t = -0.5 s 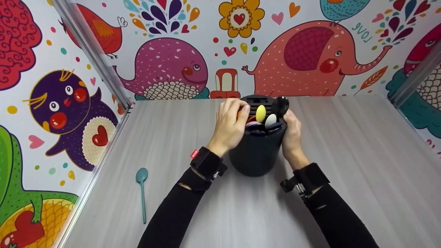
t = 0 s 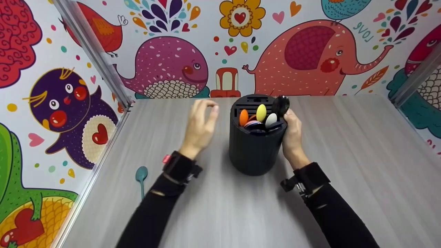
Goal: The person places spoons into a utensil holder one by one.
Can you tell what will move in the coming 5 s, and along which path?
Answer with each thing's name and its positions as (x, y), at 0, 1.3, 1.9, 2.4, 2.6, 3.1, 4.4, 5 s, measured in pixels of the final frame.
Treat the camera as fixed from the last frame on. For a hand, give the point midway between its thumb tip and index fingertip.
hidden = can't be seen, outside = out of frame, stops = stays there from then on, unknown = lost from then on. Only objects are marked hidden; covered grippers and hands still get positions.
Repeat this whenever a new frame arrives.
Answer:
teal plastic spoon: (143, 192) (143, 192) (141, 195) (149, 193) (150, 187) (162, 173) (207, 141) (217, 112)
left hand: (217, 110) (145, 166) (146, 175) (157, 172) (161, 170) (172, 152) (205, 121) (212, 90)

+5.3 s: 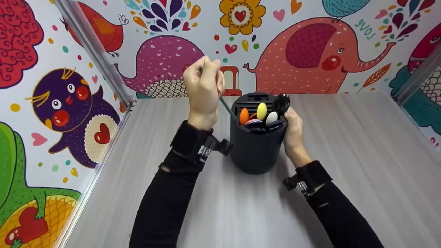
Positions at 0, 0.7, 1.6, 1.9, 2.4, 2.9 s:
teal plastic spoon: (220, 98) (237, 102) hidden hidden hidden hidden
left hand: (214, 75) (241, 84) (245, 100) (251, 103) (255, 111) (256, 109)

